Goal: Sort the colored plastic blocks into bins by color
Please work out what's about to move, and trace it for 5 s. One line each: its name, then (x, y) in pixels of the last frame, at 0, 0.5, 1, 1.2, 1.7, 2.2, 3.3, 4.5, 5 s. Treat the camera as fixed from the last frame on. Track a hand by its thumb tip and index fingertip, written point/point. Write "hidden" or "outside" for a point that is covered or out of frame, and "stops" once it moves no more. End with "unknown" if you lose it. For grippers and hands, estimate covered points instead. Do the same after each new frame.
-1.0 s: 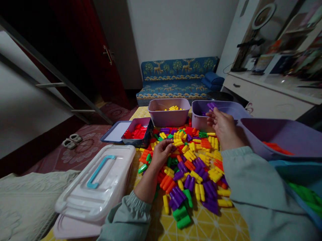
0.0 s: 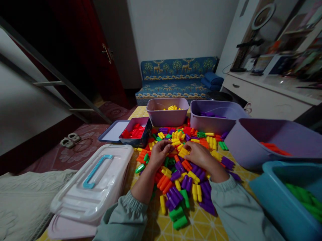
yellow plastic block: (184, 152) (177, 145) (174, 143) (173, 143) (172, 142) (170, 102) hidden hidden hidden
left hand: (173, 145)/(172, 144) (178, 149)/(176, 147) (174, 146)/(172, 144) (175, 146)/(172, 142) (173, 144)/(171, 141) (172, 107)/(170, 105) (175, 150)/(179, 142) (174, 143)/(171, 135) (177, 146)/(173, 143)
right hand: (186, 156)/(184, 150) (177, 152)/(175, 146) (175, 148)/(175, 144) (177, 145)/(178, 141) (184, 143)/(185, 141) (183, 144)/(184, 143) (178, 149)/(176, 141) (179, 144)/(179, 138) (176, 147)/(178, 144)

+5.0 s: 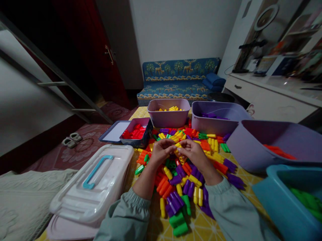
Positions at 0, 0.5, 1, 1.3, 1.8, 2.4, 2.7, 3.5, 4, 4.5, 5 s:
yellow plastic block: (178, 145) (177, 144) (169, 135) (167, 104) hidden hidden hidden hidden hidden hidden hidden
purple plastic block: hidden hidden hidden hidden hidden hidden hidden (169, 144) (169, 140) (174, 139) (175, 139)
left hand: (178, 147)/(174, 144) (177, 146)/(175, 143) (168, 135)/(168, 132) (165, 107)/(164, 103) (174, 147)/(174, 142) (168, 152)/(164, 139) (174, 150)/(180, 143) (174, 149)/(177, 138) (173, 143)/(172, 131) (176, 141)/(177, 145) (176, 141)/(175, 148)
right hand: (177, 149)/(179, 145) (177, 148)/(178, 141) (190, 139)/(190, 139) (190, 140)/(191, 140) (188, 140)/(189, 140) (187, 141)/(187, 141) (186, 141)/(186, 140) (180, 146)/(180, 139) (184, 151)/(181, 145) (184, 143)/(184, 141) (179, 148)/(179, 143)

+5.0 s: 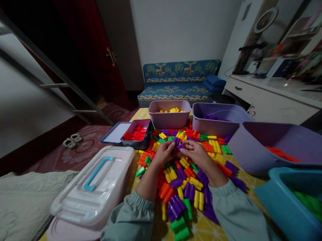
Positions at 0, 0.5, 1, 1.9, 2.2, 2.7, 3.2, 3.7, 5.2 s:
purple plastic block: (181, 146) (201, 128) hidden hidden hidden hidden hidden hidden hidden
yellow plastic block: hidden hidden hidden (188, 154) (184, 148) (180, 145) (173, 142) (167, 103) hidden
left hand: (177, 143)/(176, 150) (177, 143)/(176, 150) (179, 146)/(179, 151) (179, 158)/(186, 151) (179, 151)/(180, 146) (178, 144)/(175, 141) (175, 141)/(173, 138) (169, 107)/(163, 100) (179, 154)/(180, 143)
right hand: (180, 150)/(180, 144) (200, 129)/(201, 126) (179, 144)/(179, 140) (191, 156)/(188, 149) (187, 150)/(185, 147) (182, 145)/(185, 144) (186, 144)/(189, 140) (186, 146)/(186, 143) (191, 153)/(187, 143)

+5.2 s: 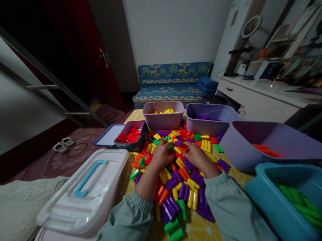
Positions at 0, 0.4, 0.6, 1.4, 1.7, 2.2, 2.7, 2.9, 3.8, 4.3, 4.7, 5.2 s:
orange plastic block: (182, 149) (176, 142) (177, 141) (205, 126) (246, 125) hidden hidden hidden hidden hidden hidden hidden
red plastic block: hidden hidden hidden hidden hidden hidden hidden (175, 147) (169, 140) (136, 131) hidden hidden
left hand: (173, 154)/(175, 144) (173, 150)/(174, 140) (174, 146)/(175, 141) (174, 146)/(176, 146) (174, 146)/(176, 146) (176, 149)/(177, 148) (177, 159)/(179, 155) (176, 150)/(175, 148) (171, 141)/(170, 139) (135, 132)/(134, 129) (136, 132)/(137, 128) (157, 131)/(158, 128)
right hand: (185, 153)/(181, 143) (177, 147)/(176, 148) (178, 145)/(176, 146) (203, 129)/(203, 133) (241, 127)/(239, 127) (256, 131)/(248, 127) (199, 133)/(197, 133) (186, 146)/(184, 143) (180, 140)/(181, 139) (180, 144)/(181, 142) (180, 144)/(181, 142) (168, 171)/(164, 160)

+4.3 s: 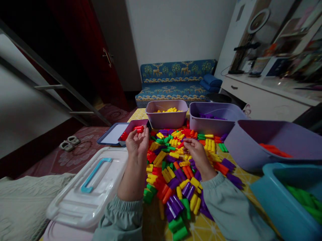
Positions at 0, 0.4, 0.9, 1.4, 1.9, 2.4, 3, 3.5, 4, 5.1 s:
left hand: (139, 130)/(137, 127) (139, 131)/(141, 127) (161, 130)/(162, 127) (163, 131)/(163, 129) (168, 138)/(167, 135) (174, 160)/(178, 152) (180, 142)/(178, 139) (178, 141)/(174, 140) (181, 145)/(176, 148) (173, 142)/(172, 141)
right hand: (184, 142)/(184, 141) (183, 142)/(184, 141) (171, 169)/(167, 158) (169, 183)/(166, 173) (184, 149)/(185, 148) (182, 151)/(180, 149) (177, 144)/(178, 142) (177, 142)/(180, 141) (180, 141)/(181, 143) (224, 125)/(221, 125)

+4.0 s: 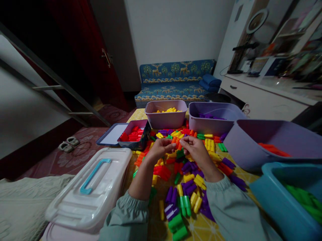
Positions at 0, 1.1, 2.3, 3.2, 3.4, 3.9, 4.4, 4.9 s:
green plastic block: hidden hidden (177, 140) (260, 120) hidden hidden hidden hidden
green plastic block: hidden hidden hidden (169, 133) (170, 133) (168, 140) hidden hidden
yellow plastic block: hidden hidden hidden hidden hidden hidden (189, 149) (183, 141)
left hand: (180, 145)/(176, 148) (173, 143)/(171, 141) (180, 143)/(179, 138) (173, 135)/(170, 133) (173, 136)/(171, 134) (169, 144)/(169, 139) (184, 160)/(189, 152) (178, 145)/(177, 140)
right hand: (179, 141)/(180, 143) (223, 125)/(220, 125) (181, 137)/(180, 139) (255, 120)/(257, 118) unknown

